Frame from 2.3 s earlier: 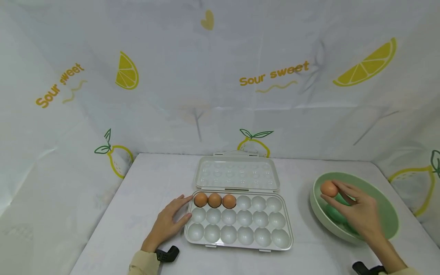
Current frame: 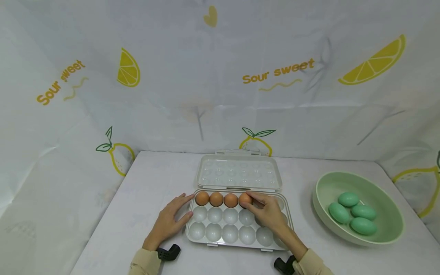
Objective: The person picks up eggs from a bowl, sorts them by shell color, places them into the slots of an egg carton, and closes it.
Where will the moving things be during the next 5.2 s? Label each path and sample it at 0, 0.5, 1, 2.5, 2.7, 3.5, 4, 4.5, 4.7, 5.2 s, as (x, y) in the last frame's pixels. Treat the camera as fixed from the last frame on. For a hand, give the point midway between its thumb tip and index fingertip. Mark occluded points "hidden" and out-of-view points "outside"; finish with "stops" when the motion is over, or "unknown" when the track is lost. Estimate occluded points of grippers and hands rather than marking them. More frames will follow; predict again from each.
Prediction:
right hand: (249, 200) (250, 200) (256, 199) (329, 189) (335, 192) (347, 212) (342, 214) (338, 213) (338, 214) (343, 208)

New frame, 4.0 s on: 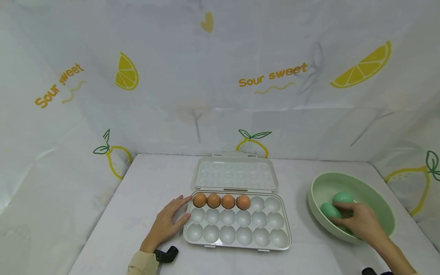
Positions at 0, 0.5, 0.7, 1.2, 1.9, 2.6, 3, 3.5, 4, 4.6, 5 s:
green egg: (330, 212) (327, 211) (327, 211) (332, 205) (337, 195) (316, 191) (289, 193) (263, 193) (240, 198) (204, 208) (199, 212)
right hand: (337, 213) (332, 213) (333, 213) (338, 207) (344, 196) (323, 193) (296, 196) (269, 196) (243, 200) (207, 211) (202, 214)

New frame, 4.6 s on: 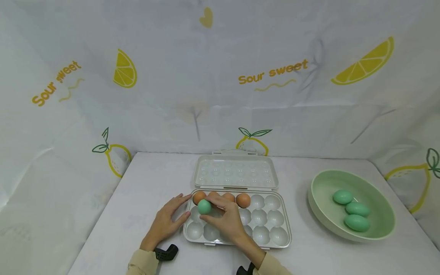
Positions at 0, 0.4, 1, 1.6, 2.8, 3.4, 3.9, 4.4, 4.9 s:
green egg: (204, 207) (199, 210) stops
right hand: (207, 210) (201, 213) (201, 214) (201, 214) (216, 207) (240, 202) (268, 196) (292, 192) (321, 195)

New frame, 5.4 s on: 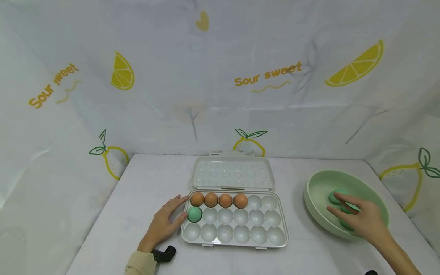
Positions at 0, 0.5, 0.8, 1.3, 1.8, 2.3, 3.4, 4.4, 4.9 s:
green egg: (348, 223) (348, 223) (351, 221) (346, 219) (343, 218) (341, 211) (325, 197) (286, 190) (260, 192)
right hand: (336, 204) (355, 216) (356, 220) (351, 221) (348, 220) (345, 215) (331, 197) (291, 192) (264, 194)

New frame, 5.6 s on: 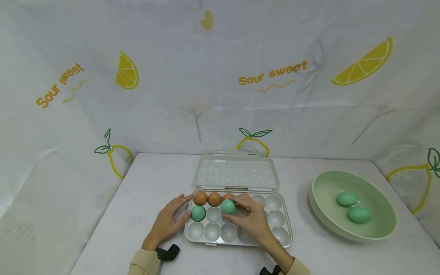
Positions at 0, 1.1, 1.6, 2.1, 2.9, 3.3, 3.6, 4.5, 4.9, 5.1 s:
green egg: (228, 207) (213, 214) stops
right hand: (231, 208) (216, 217) (217, 216) (224, 211) (277, 199) (298, 197) (316, 197) (357, 208) (363, 217) (365, 218)

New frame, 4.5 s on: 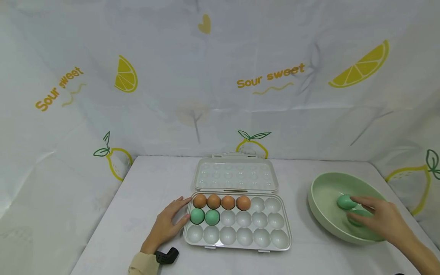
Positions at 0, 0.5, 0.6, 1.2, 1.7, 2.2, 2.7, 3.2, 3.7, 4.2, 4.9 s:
green egg: (358, 217) (359, 217) (359, 216) (359, 217) (356, 209) (347, 200) (327, 194) (304, 192) (271, 197) (242, 204) (227, 216)
right hand: (356, 210) (363, 218) (364, 220) (362, 219) (360, 207) (351, 197) (332, 194) (308, 193) (274, 198) (245, 205) (230, 216)

